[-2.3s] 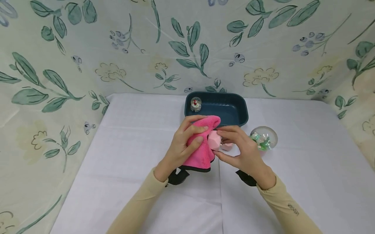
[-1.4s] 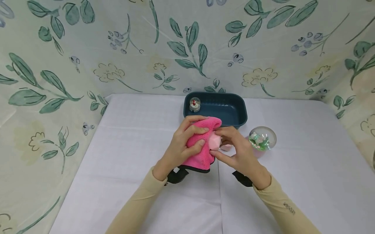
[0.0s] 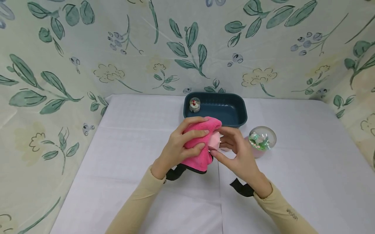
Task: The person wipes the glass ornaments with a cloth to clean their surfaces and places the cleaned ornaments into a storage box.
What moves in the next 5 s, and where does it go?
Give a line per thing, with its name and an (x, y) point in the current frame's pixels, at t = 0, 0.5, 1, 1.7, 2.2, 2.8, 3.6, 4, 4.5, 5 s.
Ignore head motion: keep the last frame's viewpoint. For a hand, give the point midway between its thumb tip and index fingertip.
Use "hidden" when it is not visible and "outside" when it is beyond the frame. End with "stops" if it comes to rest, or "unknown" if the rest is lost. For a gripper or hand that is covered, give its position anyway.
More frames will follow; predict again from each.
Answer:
pink cloth with black trim: (199, 145) (201, 149) (198, 146) (202, 148) (198, 146) (201, 147) (202, 145) (200, 144) (192, 140) (191, 139)
small glass globe with pink faceted base: (212, 140) (213, 143) (210, 141) (213, 144) (210, 143) (213, 142) (215, 142) (214, 142) (218, 138) (227, 133)
left hand: (210, 140) (212, 144) (208, 139) (212, 143) (209, 138) (212, 141) (214, 142) (209, 139) (197, 131) (195, 130)
right hand: (218, 140) (219, 142) (218, 145) (220, 143) (217, 144) (220, 139) (221, 142) (221, 140) (226, 137) (230, 133)

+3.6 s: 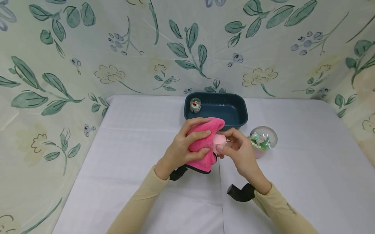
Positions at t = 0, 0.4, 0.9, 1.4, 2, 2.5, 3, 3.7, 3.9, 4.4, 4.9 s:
pink cloth with black trim: (203, 145) (201, 144) (193, 140) (191, 140) (194, 142) (196, 144) (202, 145) (204, 149) stops
small glass globe with pink faceted base: (215, 142) (215, 142) (219, 138) (227, 133) (230, 135) (225, 136) (217, 143) (218, 140) (218, 141) stops
left hand: (214, 142) (210, 139) (197, 132) (195, 131) (199, 132) (204, 134) (213, 137) (214, 142) stops
right hand: (222, 142) (222, 141) (226, 137) (230, 133) (231, 135) (228, 137) (220, 146) (224, 137) (225, 143) (223, 141) (224, 146)

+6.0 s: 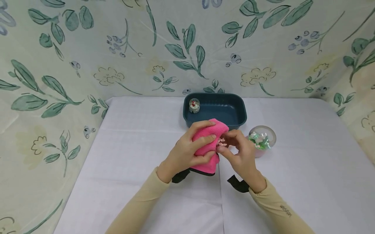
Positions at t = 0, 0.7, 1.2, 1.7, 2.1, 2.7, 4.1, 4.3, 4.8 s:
pink cloth with black trim: (206, 147) (203, 148) (201, 145) (207, 145) (201, 145) (205, 146) (199, 146) (193, 145) (191, 143)
small glass globe with pink faceted base: (220, 142) (216, 143) (215, 140) (221, 138) (215, 139) (219, 140) (216, 139) (218, 137) (219, 134)
left hand: (218, 147) (214, 145) (212, 142) (219, 145) (212, 139) (218, 145) (210, 143) (205, 140) (203, 139)
right hand: (223, 142) (223, 144) (220, 139) (224, 138) (223, 135) (225, 140) (222, 136) (224, 134) (227, 129)

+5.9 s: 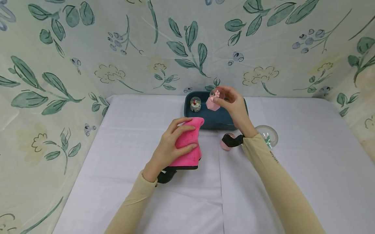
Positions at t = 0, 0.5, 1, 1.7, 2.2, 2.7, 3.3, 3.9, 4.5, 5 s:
small glass globe with pink faceted base: (215, 100) (209, 98) (208, 99) (208, 101) stops
left hand: (198, 138) (198, 139) (199, 140) (200, 141) (201, 141) (203, 141) stops
right hand: (219, 92) (213, 90) (211, 92) (211, 96) (210, 98) (211, 98) (216, 88) (230, 88) (234, 116) (235, 132)

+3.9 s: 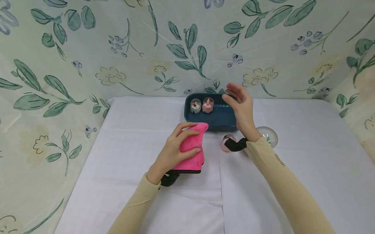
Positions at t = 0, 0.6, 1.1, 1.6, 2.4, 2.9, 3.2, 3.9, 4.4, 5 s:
pink cloth with black trim: (190, 148) (192, 148) (192, 148) (192, 148) (191, 148) (191, 147) (192, 146) (195, 146) (204, 146) (208, 146)
small glass globe with pink faceted base: (228, 143) (228, 143) (228, 143) (229, 143) (227, 143) (230, 135) (231, 134) (222, 137) (219, 141) (223, 141)
left hand: (202, 142) (205, 143) (205, 143) (205, 143) (203, 142) (203, 141) (203, 140) (207, 140) (218, 140) (222, 144)
right hand: (229, 90) (234, 117) (235, 133) (232, 141) (230, 144) (231, 136) (233, 136) (229, 137) (223, 142) (228, 140)

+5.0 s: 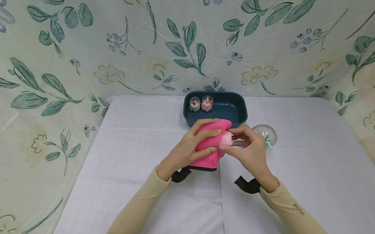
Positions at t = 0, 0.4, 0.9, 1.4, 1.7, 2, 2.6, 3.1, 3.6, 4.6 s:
left hand: (221, 143) (217, 136) (218, 137) (216, 136) (218, 139) (218, 142) stops

